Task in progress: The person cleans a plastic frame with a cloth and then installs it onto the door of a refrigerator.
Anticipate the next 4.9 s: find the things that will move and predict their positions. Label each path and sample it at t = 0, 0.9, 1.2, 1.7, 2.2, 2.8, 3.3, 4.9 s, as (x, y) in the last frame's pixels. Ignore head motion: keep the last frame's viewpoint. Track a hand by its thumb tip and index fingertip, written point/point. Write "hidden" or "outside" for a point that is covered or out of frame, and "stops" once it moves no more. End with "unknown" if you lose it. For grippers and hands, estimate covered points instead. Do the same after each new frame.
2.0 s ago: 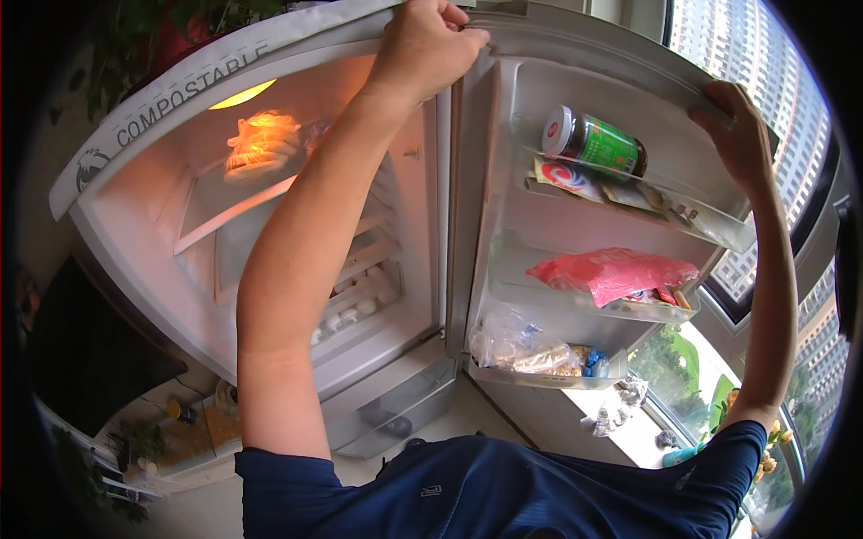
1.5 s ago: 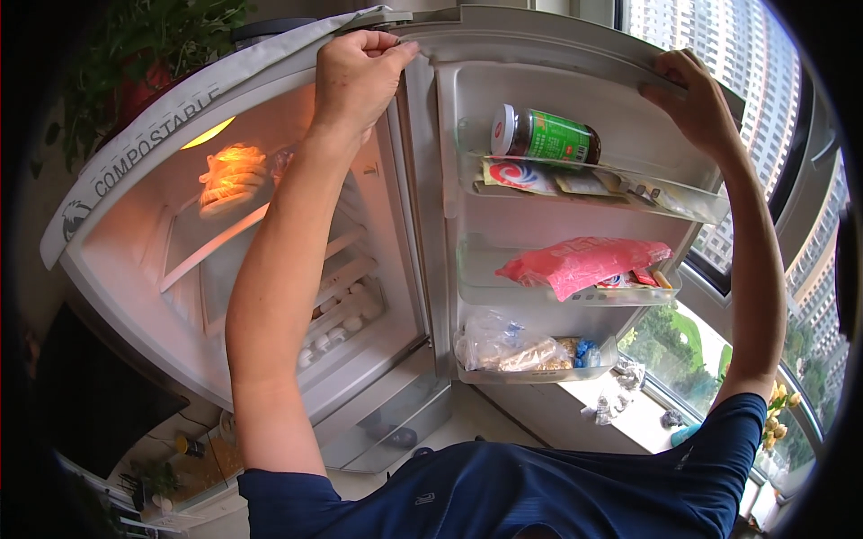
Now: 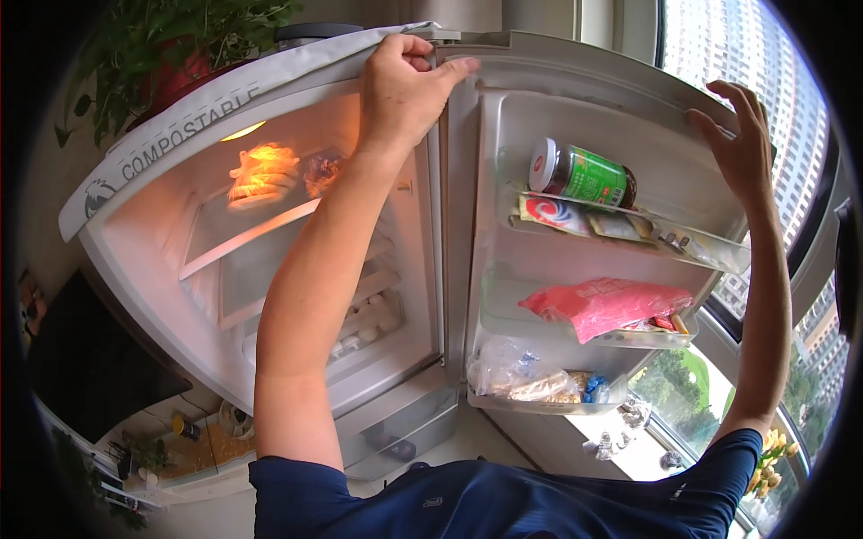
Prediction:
refrigerator door with shelves: (593, 243) (590, 241) (592, 245) (611, 245) (633, 238) (646, 236) (658, 238) (607, 255)
gray plastic gasket frame: (593, 71) (587, 82) (591, 87) (642, 109) (701, 130) (723, 139) (742, 153) (659, 104)
left hand: (472, 66)/(429, 52) (465, 63)/(445, 84) (482, 50)/(446, 48) (681, 119)/(660, 79) (707, 134)/(684, 87) (734, 145)/(713, 123) (752, 160)/(727, 124) (635, 98)/(623, 40)
right hand: (701, 109)/(713, 86) (691, 108)/(692, 83) (687, 110)/(690, 85) (685, 118)/(691, 91) (724, 143)/(722, 121) (739, 152)/(730, 125) (755, 160)/(748, 135) (764, 157)/(759, 124)

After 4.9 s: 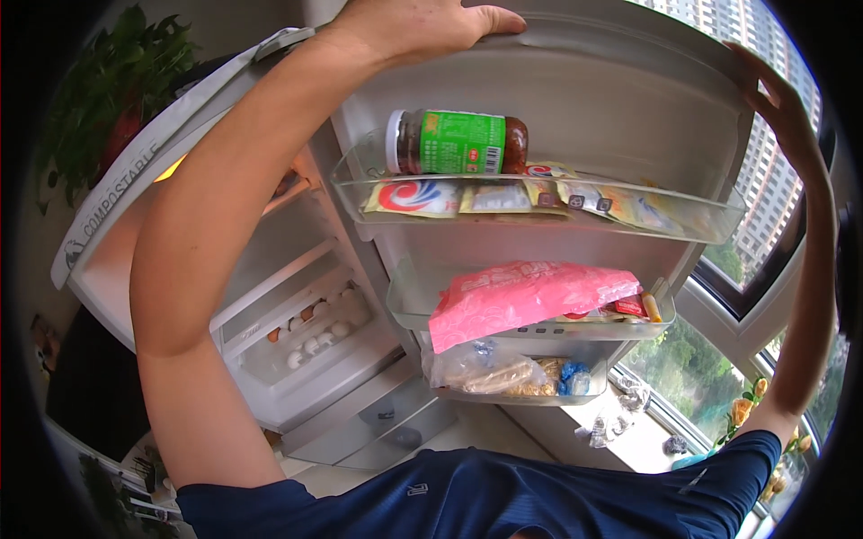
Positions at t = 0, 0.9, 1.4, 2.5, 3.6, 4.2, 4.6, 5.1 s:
refrigerator door with shelves: (539, 229) (539, 214) (559, 209) (607, 221) (525, 314) stops
gray plastic gasket frame: (580, 34) (497, 25) (488, 22) (348, 119) (341, 245) (371, 231) (373, 249) (405, 271)
left hand: (517, 28)/outside (321, 60)/(287, 5) (324, 64)/(312, 96) (339, 114)/(326, 80) (350, 204)/(339, 177) (390, 243)/(381, 255) (397, 263)/(393, 277) (409, 293)/(402, 308)
right hand: (746, 85)/(732, 46) (741, 83)/(736, 52) (744, 79)/(742, 50) (753, 64)/(744, 29) (292, 192)/(308, 201) (359, 211)/(346, 199) (361, 233)/(333, 215) (422, 233)/(379, 217)

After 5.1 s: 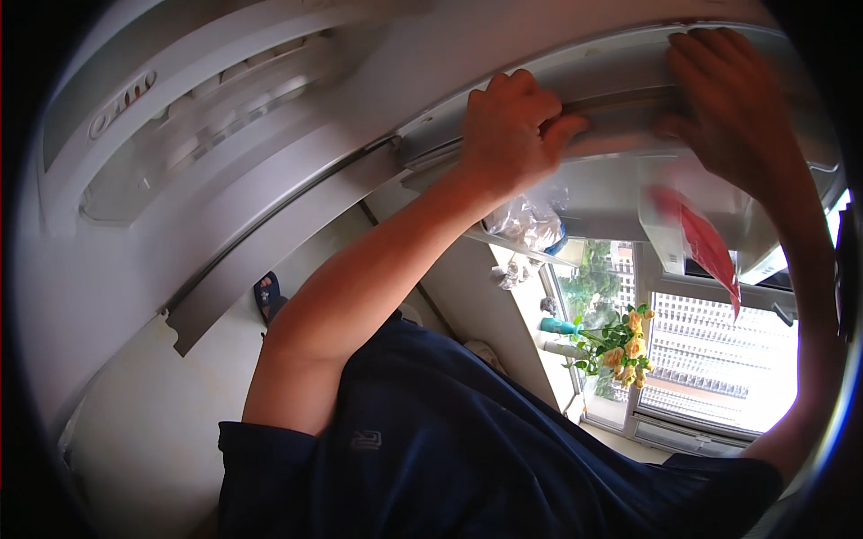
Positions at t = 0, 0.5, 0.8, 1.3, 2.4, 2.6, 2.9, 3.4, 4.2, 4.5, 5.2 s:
gray plastic gasket frame: (620, 115) (582, 127) (569, 126) (527, 139) (483, 148) (484, 151) (473, 152) (500, 140) (439, 145) (439, 149) (440, 136)
left hand: (577, 123)/(545, 128) (543, 135)/(513, 140) (524, 135)/(495, 143) (510, 143)/(481, 153) (445, 162)/(445, 174) (446, 165)/(446, 181) (443, 167)/(444, 182) (433, 161)/(428, 178) (418, 164)/(413, 126) (422, 167)/(427, 119) (424, 160)/(428, 117)
right hand: (684, 122)/(671, 57) (647, 119)/(630, 58) (640, 117)/(631, 52) (561, 132)/(549, 94) (539, 118)/(528, 109) (537, 128)/(525, 109) (516, 137)/(509, 117) (411, 214)/(418, 212) (418, 167)/(403, 168) (407, 171)/(409, 161) (399, 167)/(421, 148)

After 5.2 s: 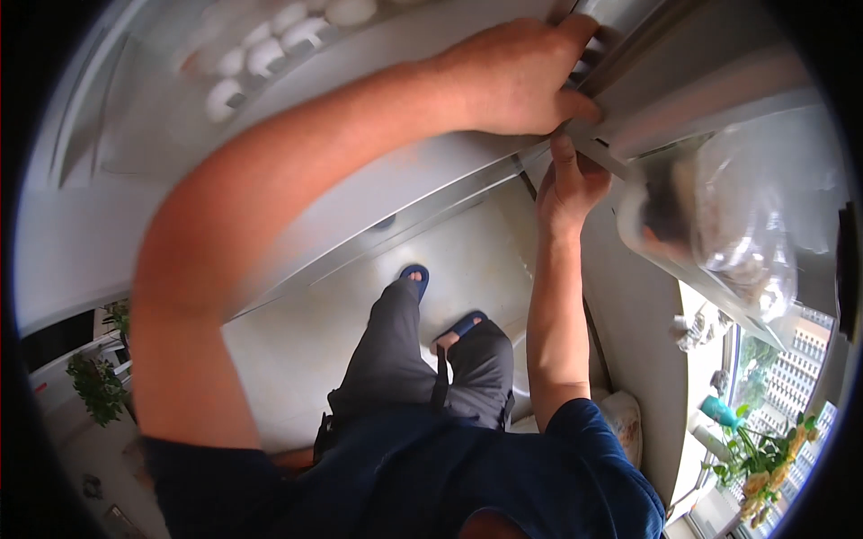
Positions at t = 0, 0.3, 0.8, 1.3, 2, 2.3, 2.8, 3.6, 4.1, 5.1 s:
gray plastic gasket frame: (614, 81) (580, 122) (603, 132) (608, 156) (610, 163) (629, 185) (642, 170) (633, 182) (601, 160) (603, 162)
left hand: (589, 113)/(587, 44) (584, 107)/(580, 54) (578, 108)/(578, 65) (568, 131)/(556, 103) (565, 153)/(546, 147) (563, 154)/(530, 129) (579, 144)/(581, 106) (550, 136)/(534, 120) (547, 112)/(543, 104) (559, 122)/(556, 118)
right hand: (556, 134)/(590, 109) (560, 124)/(577, 114) (575, 126)/(580, 101) (603, 150)/(597, 136) (608, 152)/(603, 131) (619, 160)/(612, 126) (620, 143)/(623, 114) (603, 159)/(597, 132) (584, 142)/(576, 136) (577, 132)/(564, 129)

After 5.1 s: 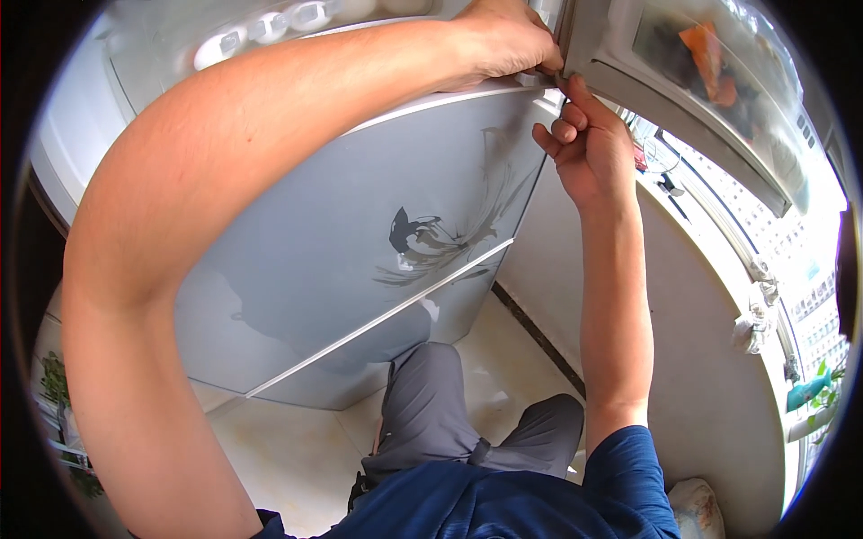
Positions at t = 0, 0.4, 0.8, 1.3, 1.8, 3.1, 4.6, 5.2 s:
gray plastic gasket frame: (614, 97) (625, 92) (635, 96) (632, 102) (673, 121) (707, 131) (688, 126) (694, 130)
left hand: (560, 64)/(556, 66) (566, 67)/(553, 70) (570, 65)/(545, 64) (568, 64)/(540, 64) (570, 65)/(524, 60) (575, 67)/(505, 44) (586, 72)/(514, 36) (667, 129)/(628, 130)
right hand: (579, 80)/(565, 86) (582, 75)/(571, 83) (581, 73)/(576, 72) (579, 72)/(574, 65) (707, 140)/(687, 127) (762, 185)/(737, 163) (750, 172)/(742, 160) (737, 160)/(717, 144)

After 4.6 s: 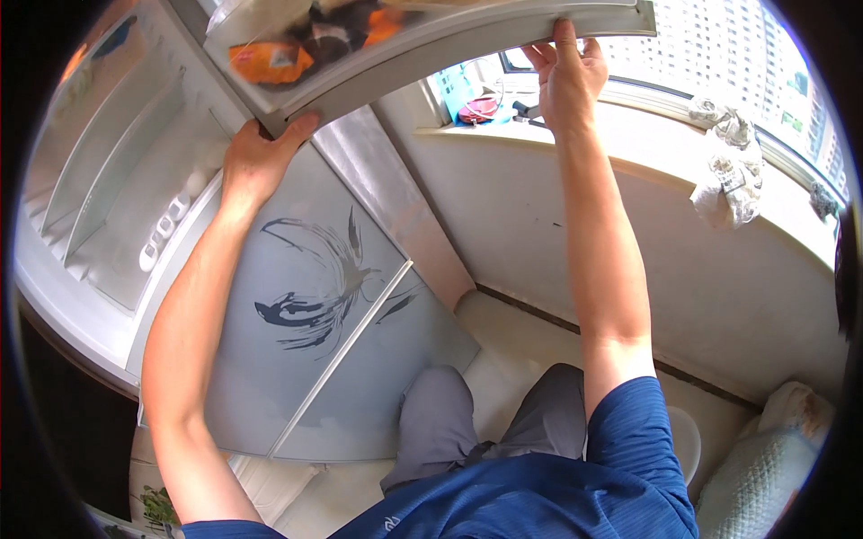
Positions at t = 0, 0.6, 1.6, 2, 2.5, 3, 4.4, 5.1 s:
gray plastic gasket frame: (445, 57) (441, 58) (436, 61) (448, 60) (377, 75) (376, 76) (298, 93) (314, 85)
left hand: (313, 120)/(278, 131) (387, 97)/(380, 124) (372, 80)/(379, 78) (405, 73)/(385, 63) (363, 90)/(368, 80) (344, 86)/(355, 77) (355, 89)/(358, 90) (363, 86)/(368, 84)
right hand: (566, 25)/(566, 20) (522, 32)/(510, 36) (506, 35)/(517, 32) (502, 40)/(513, 41) (383, 73)/(417, 77) (384, 82)/(422, 86) (291, 138)/(280, 120) (310, 124)/(316, 110)

